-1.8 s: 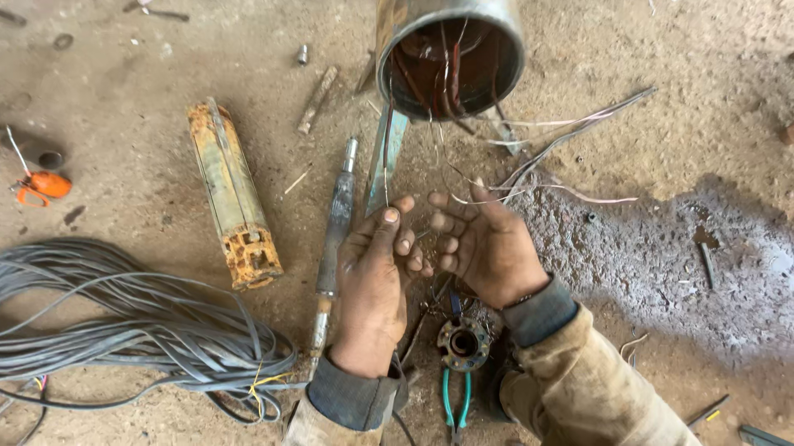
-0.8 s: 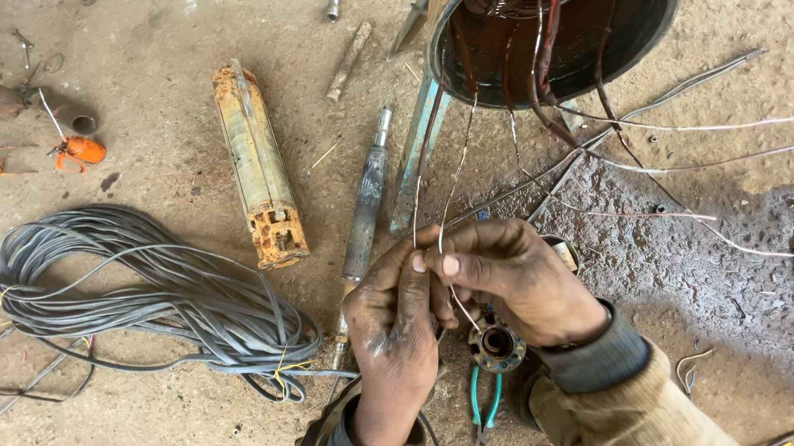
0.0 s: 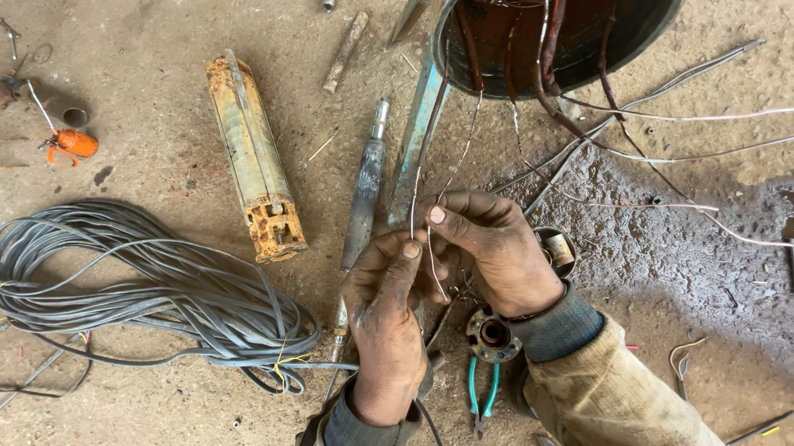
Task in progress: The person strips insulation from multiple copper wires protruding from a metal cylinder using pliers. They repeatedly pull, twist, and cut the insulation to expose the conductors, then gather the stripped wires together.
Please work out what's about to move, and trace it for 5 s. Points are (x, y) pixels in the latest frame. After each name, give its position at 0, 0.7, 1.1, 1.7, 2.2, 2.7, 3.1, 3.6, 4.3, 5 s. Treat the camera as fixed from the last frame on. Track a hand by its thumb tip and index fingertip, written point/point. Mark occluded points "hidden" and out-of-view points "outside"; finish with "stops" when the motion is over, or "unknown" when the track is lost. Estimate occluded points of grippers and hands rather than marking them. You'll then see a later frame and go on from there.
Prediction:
copper lead wire with brown sleeve: (414, 192) (449, 175) (458, 173) (458, 175) (456, 169) (451, 174) (457, 172) (454, 174) (460, 151) (483, 142)
thin stripped copper wire: (445, 188) (464, 162) (470, 159) (465, 175) (458, 169) (463, 167) (467, 165) (500, 183) (496, 169) (506, 174)
thin stripped copper wire: (548, 183) (548, 183) (548, 183) (548, 183) (548, 183) (525, 174) (524, 194) (512, 200) (507, 179) (503, 196)
long dark wire with pale tip: (654, 168) (654, 168) (654, 168) (654, 168) (654, 168) (654, 168) (654, 168) (654, 168) (637, 123) (684, 132)
left hand: (408, 247)/(423, 237) (469, 251)/(472, 248) (477, 258)/(478, 253) (463, 268)/(475, 259) (457, 231)/(477, 220) (456, 235)/(481, 222) (474, 264)/(498, 258) (506, 266)/(527, 269) (515, 255)/(533, 269) (526, 246)/(545, 261)
right hand: (439, 215)/(426, 216) (473, 171)/(464, 168) (477, 175)/(467, 170) (471, 242)/(456, 252) (480, 300)/(469, 305) (527, 194)/(509, 218) (527, 254)/(501, 261) (524, 302)/(524, 304) (644, 134)/(651, 99) (747, 208)/(713, 187)

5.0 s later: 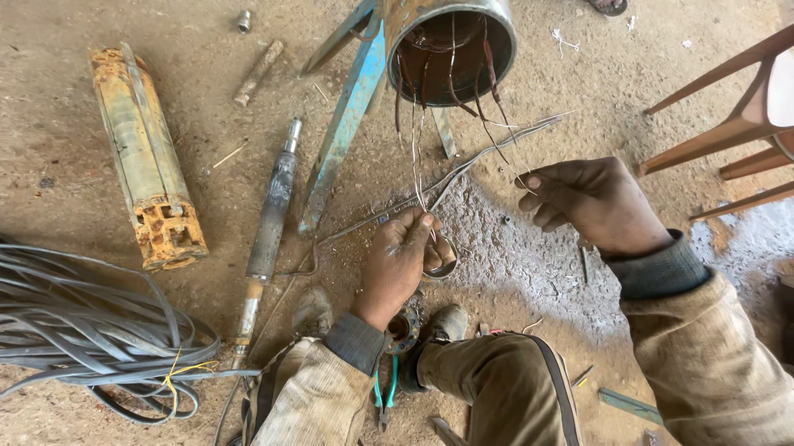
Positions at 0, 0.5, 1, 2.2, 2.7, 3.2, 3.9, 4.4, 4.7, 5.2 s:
long pale wire with brown sleeve: (484, 120) (484, 120) (484, 120) (436, 130) (443, 146) (423, 135) (416, 134) stops
long dark wire with pale tip: (514, 142) (514, 141) (489, 131) (467, 129) stops
left hand: (429, 218)/(441, 229) (431, 218)/(444, 230) (428, 222)/(440, 221) (436, 213)/(449, 220) (422, 153)/(440, 147) (432, 156)/(448, 159) (434, 175)/(446, 176) (427, 187)/(439, 190) stops
right hand: (545, 191)/(530, 181) (556, 205)/(545, 200) (509, 158)/(509, 150) (466, 179)/(446, 179) (469, 183)/(450, 187) (469, 224)/(447, 213) (559, 115)/(499, 134) (443, 161)/(433, 156) (437, 161)/(428, 154) (420, 168)/(419, 164)

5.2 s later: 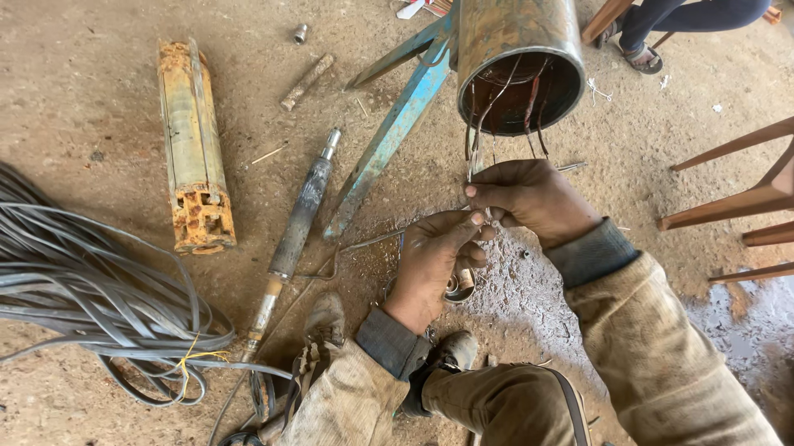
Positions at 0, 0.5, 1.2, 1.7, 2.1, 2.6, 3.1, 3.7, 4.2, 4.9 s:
thin stripped copper wire: hidden hidden hidden hidden hidden hidden hidden (476, 192) (449, 201) (440, 203)
thin stripped copper wire: hidden hidden hidden hidden hidden hidden hidden (481, 193) (450, 206) (438, 208)
long pale wire with brown sleeve: (471, 167) (457, 167) (449, 167) (452, 163) (447, 168) (448, 159) (453, 167) (492, 181) stops
left hand: (476, 218)/(485, 219) (465, 225)/(454, 208) (455, 219)/(453, 222) (454, 222)/(451, 209) (443, 228)/(436, 227) (445, 222)/(452, 221) (461, 225)/(455, 232) (482, 241)/(479, 245) (467, 244)/(457, 224) (461, 265)/(454, 238)
right hand: (472, 195)/(469, 190) (452, 190)/(454, 188) (452, 187)/(449, 183) (453, 185)/(451, 182) (444, 188)/(447, 189) (450, 181)/(446, 183) (446, 190)/(450, 188) (514, 230)/(510, 217) (461, 233)/(455, 225) (444, 235)/(434, 225)

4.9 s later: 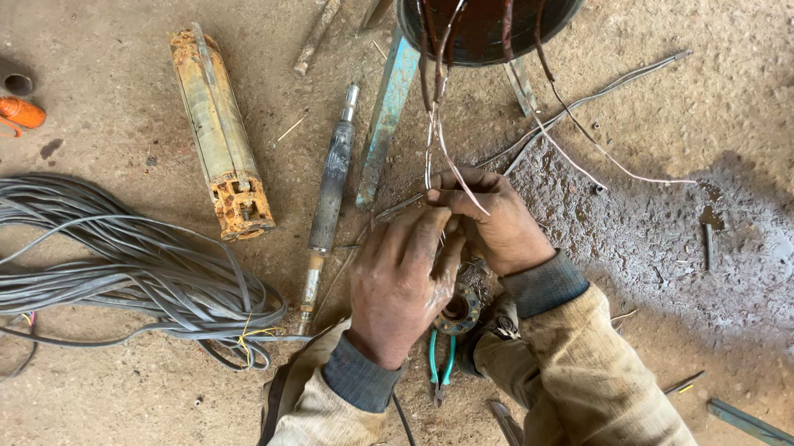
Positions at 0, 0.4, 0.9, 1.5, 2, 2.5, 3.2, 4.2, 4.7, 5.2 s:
left hand: (463, 238)/(444, 206) (435, 237)/(417, 204) (425, 224)/(423, 226) (422, 223)/(422, 217) (431, 223)/(436, 214) (439, 214)/(444, 209) (452, 243)/(425, 203) (428, 236)/(421, 233) (428, 223)/(427, 223) (442, 257)/(437, 229)
right hand: (445, 199)/(432, 187) (429, 196)/(424, 186) (428, 196)/(424, 188) (432, 201)/(417, 197) (435, 171)/(419, 171) (443, 178)/(438, 175) (424, 184)/(423, 176) (416, 185)/(420, 178) (418, 185)/(421, 178) (426, 189)/(425, 178)

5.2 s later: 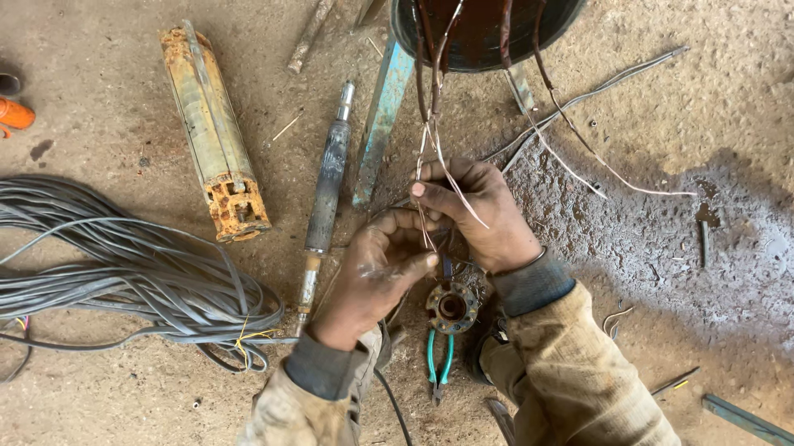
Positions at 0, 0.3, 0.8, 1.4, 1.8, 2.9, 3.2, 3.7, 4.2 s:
thin stripped copper wire: (419, 164) (420, 163) (416, 163) (415, 161) (415, 158) (455, 134) stops
thin stripped copper wire: (418, 171) (418, 171) (415, 170) (413, 169) (413, 167) (459, 148) stops
pale wire with thick red-brown sleeve: (526, 111) (526, 111) (526, 111) (526, 111) (526, 111) (529, 111) (511, 115) (457, 114) (465, 117)
long dark wire with pale tip: (578, 136) (578, 136) (578, 136) (578, 136) (578, 136) (562, 117) (529, 123) (470, 121) (482, 129)
left hand: (438, 262)/(433, 233) (433, 248)/(408, 211) (431, 244)/(416, 232) (400, 238)/(399, 219) (409, 244)/(393, 228) (564, 185)/(566, 162) (543, 189)/(554, 184) (498, 192)/(478, 173) (474, 202)/(496, 189)
right hand: (421, 193)/(420, 181) (418, 191)/(418, 182) (408, 187)/(411, 180) (410, 185)/(413, 179) (411, 185)/(412, 177) (590, 138)/(571, 117) (552, 157)/(544, 136) (469, 137)/(461, 110) (480, 146)/(472, 120)

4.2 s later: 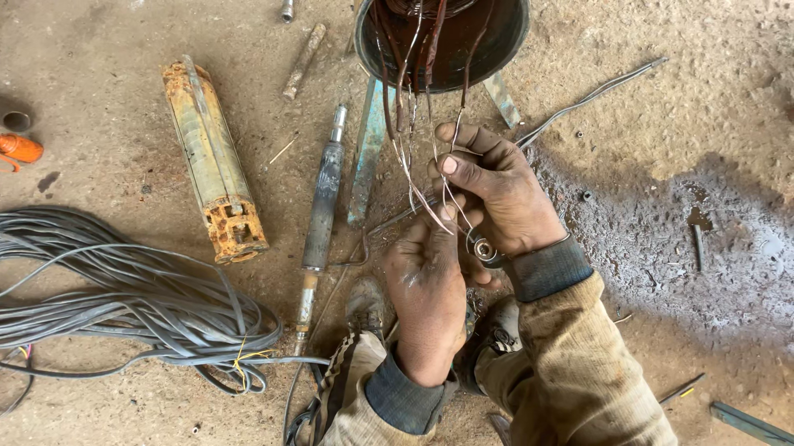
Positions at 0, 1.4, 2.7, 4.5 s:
pale wire with thick red-brown sleeve: (433, 136) (414, 132) (404, 139) hidden
left hand: (446, 214)/(468, 201) (406, 189)/(405, 178) (375, 214)/(386, 216) unknown
right hand: (451, 162)/(444, 138) (431, 165)/(444, 144) (410, 170)/(433, 149) outside

